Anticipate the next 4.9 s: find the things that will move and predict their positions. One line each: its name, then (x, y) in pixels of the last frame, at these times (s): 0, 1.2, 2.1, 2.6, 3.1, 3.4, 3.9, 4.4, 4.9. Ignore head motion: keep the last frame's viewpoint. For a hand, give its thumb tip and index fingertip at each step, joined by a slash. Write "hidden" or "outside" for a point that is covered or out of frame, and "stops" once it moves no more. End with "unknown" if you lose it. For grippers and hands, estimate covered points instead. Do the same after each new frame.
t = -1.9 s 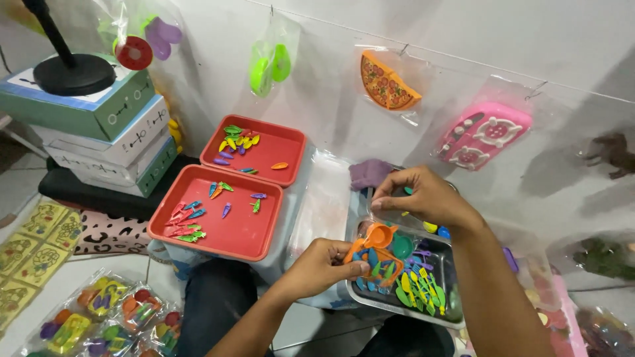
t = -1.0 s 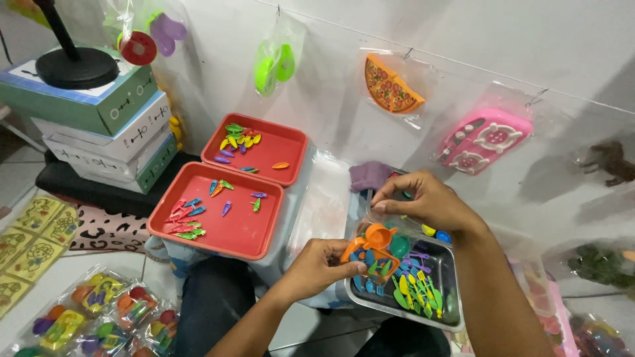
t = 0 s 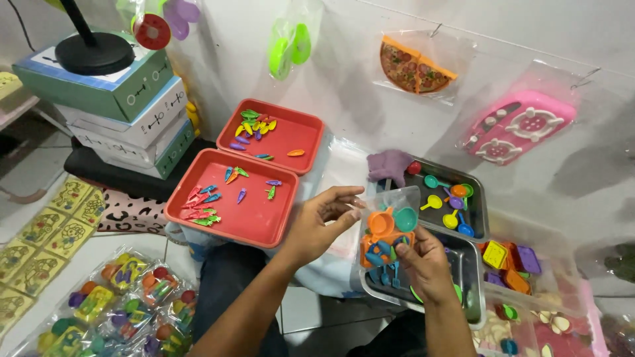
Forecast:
clear bag with orange toy kitchen set: (388, 232) (383, 243) (383, 238) (383, 236) (333, 229) (152, 215) outside outside outside
left hand: (356, 218)/(361, 191) (350, 219)/(344, 215) (340, 200)/(355, 190) (345, 234)/(348, 176) (333, 250)/(337, 230) (158, 236)/(158, 220) outside outside outside
right hand: (399, 248)/(397, 224) (394, 258)/(392, 236) (393, 252)/(397, 227) (395, 251)/(398, 229) (379, 252)/(387, 223) (347, 261)/(344, 235) (253, 288)/(255, 275) (256, 293)/(257, 288) (268, 288)/(270, 283)

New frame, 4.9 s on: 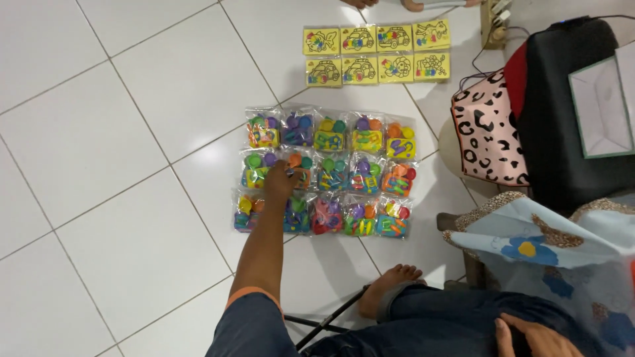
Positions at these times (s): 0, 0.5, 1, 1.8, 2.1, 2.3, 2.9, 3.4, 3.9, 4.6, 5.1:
clear bag with orange toy kitchen set: (298, 170) (313, 175) hidden hidden hidden hidden hidden hidden hidden hidden hidden
left hand: (299, 174)/(287, 164) (322, 178)/(310, 159) (431, 243)/(433, 211) unknown
right hand: (502, 327)/(506, 325) (512, 322)/(548, 311) (577, 309)/(616, 274) outside outside outside outside outside outside outside outside

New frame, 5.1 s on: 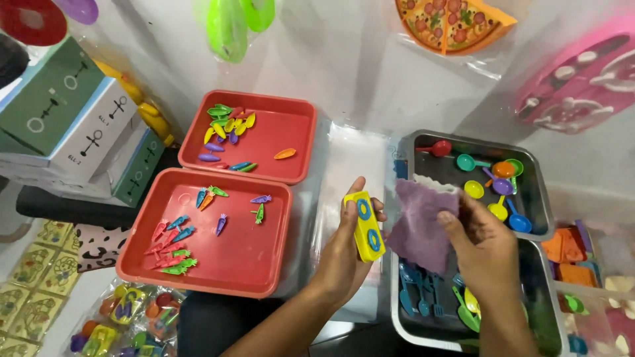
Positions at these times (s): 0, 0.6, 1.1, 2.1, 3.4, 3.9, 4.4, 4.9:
yellow toy stove with blue burners: (366, 226) (399, 239) (396, 243) (379, 243) (372, 249) (371, 238) (396, 225) (358, 221)
left hand: (352, 202)/(366, 179) (407, 253)/(403, 233) (407, 253)/(405, 241) (394, 239)/(392, 241) (386, 245)/(390, 235) (387, 234)/(389, 235) (386, 230)/(368, 190) (337, 204)/(377, 196)
right hand: (444, 222)/(454, 191) (420, 261)/(426, 236) (422, 257)/(417, 240) (406, 253)/(402, 237) (394, 268)/(401, 251) (401, 248)/(393, 233) (420, 244)/(432, 229) (408, 245)/(426, 205)

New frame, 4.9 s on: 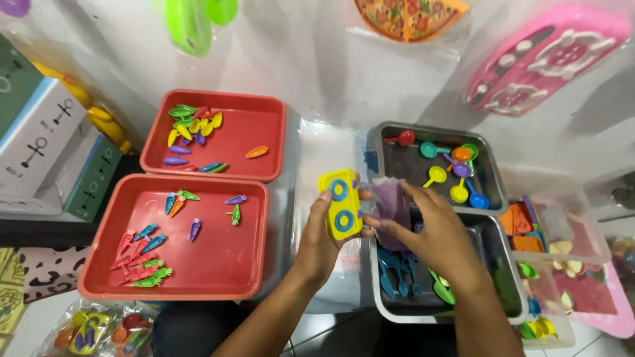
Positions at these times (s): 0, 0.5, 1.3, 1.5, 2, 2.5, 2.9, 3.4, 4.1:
yellow toy stove with blue burners: (341, 204) (333, 189) (346, 228) (347, 223) (354, 230) (361, 237) (353, 229) (328, 194) (361, 239)
purple cloth: (390, 211) (439, 187) (371, 201) (373, 200) (360, 206) (371, 196) (380, 196) (361, 203) (380, 197)
left hand: (320, 188)/(358, 180) (315, 179)/(345, 170) (332, 194)/(355, 163) (332, 205)/(368, 186) (342, 206)/(361, 227) (368, 220)/(374, 237) (337, 198)/(367, 199) (318, 189)/(350, 191) (351, 212)/(374, 197)
right hand: (387, 226)/(403, 187) (437, 183)/(480, 157) (366, 253)/(361, 215) (368, 246)/(373, 195) (356, 252)/(349, 220) (384, 229)/(389, 191) (382, 234)/(385, 194) (359, 245)/(362, 208) (373, 234)/(384, 193)

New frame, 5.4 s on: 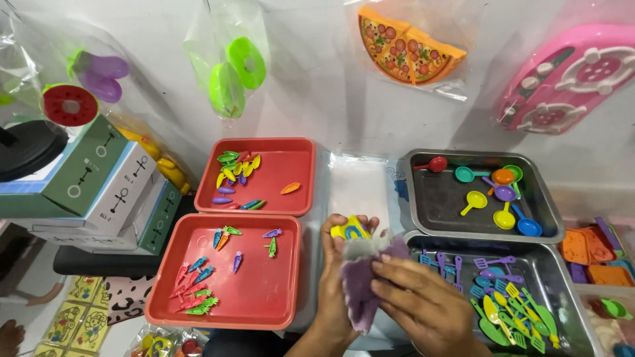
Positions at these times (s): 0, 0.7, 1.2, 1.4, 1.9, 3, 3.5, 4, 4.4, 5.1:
yellow toy stove with blue burners: (353, 238) (391, 257) (391, 273) (383, 269) (365, 241) (366, 241) (376, 270) (370, 264) (367, 247) (350, 248)
purple cloth: (367, 277) (411, 272) (416, 254) (414, 265) (378, 268) (373, 266) (394, 264) (393, 266) (374, 272) (373, 274)
left hand: (344, 241)/(344, 220) (401, 290)/(408, 226) (409, 293)/(393, 222) (381, 247)/(384, 236) (362, 236)/(373, 213) (351, 237)/(374, 209) (361, 256)/(401, 240) (379, 247)/(394, 234) (342, 241)/(378, 215) (313, 231)/(348, 205)
right hand: (376, 304)/(373, 284) (412, 270)/(414, 254) (419, 252)/(420, 242) (414, 262)/(420, 246) (383, 294)/(373, 272) (378, 285)/(376, 270) (391, 284)/(390, 268) (392, 277)/(392, 259) (370, 290)/(367, 277) (374, 295)/(370, 272)

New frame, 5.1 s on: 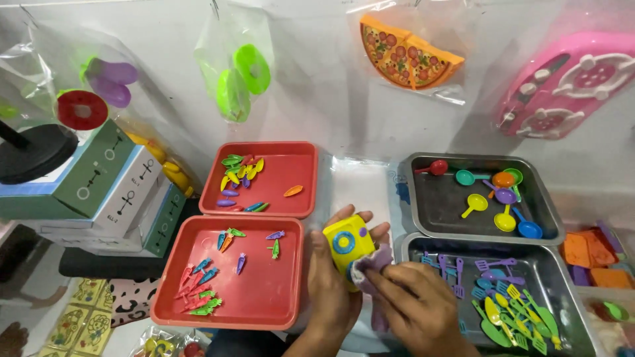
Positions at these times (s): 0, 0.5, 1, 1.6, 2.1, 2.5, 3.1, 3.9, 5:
yellow toy stove with blue burners: (350, 249) (371, 266) (378, 265) (357, 271) (355, 243) (358, 249) (370, 267) (375, 264) (380, 271)
purple cloth: (373, 275) (386, 268) (406, 262) (399, 289) (434, 278) (437, 260) (384, 256) (411, 271) (411, 252)
left hand: (314, 233)/(349, 207) (356, 235)/(388, 233) (361, 235)/(361, 217) (290, 224)/(331, 204) (343, 226)/(363, 211) (339, 227)/(366, 216) (349, 238)/(396, 237) (354, 239)/(389, 220) (358, 248)/(393, 223)
right hand: (375, 296)/(370, 273) (388, 275)/(383, 258) (402, 267)/(405, 246) (372, 304)/(378, 284) (423, 256)/(409, 250) (445, 235)/(441, 237) (389, 292)/(374, 263) (419, 278)/(415, 259) (417, 264)/(418, 248)

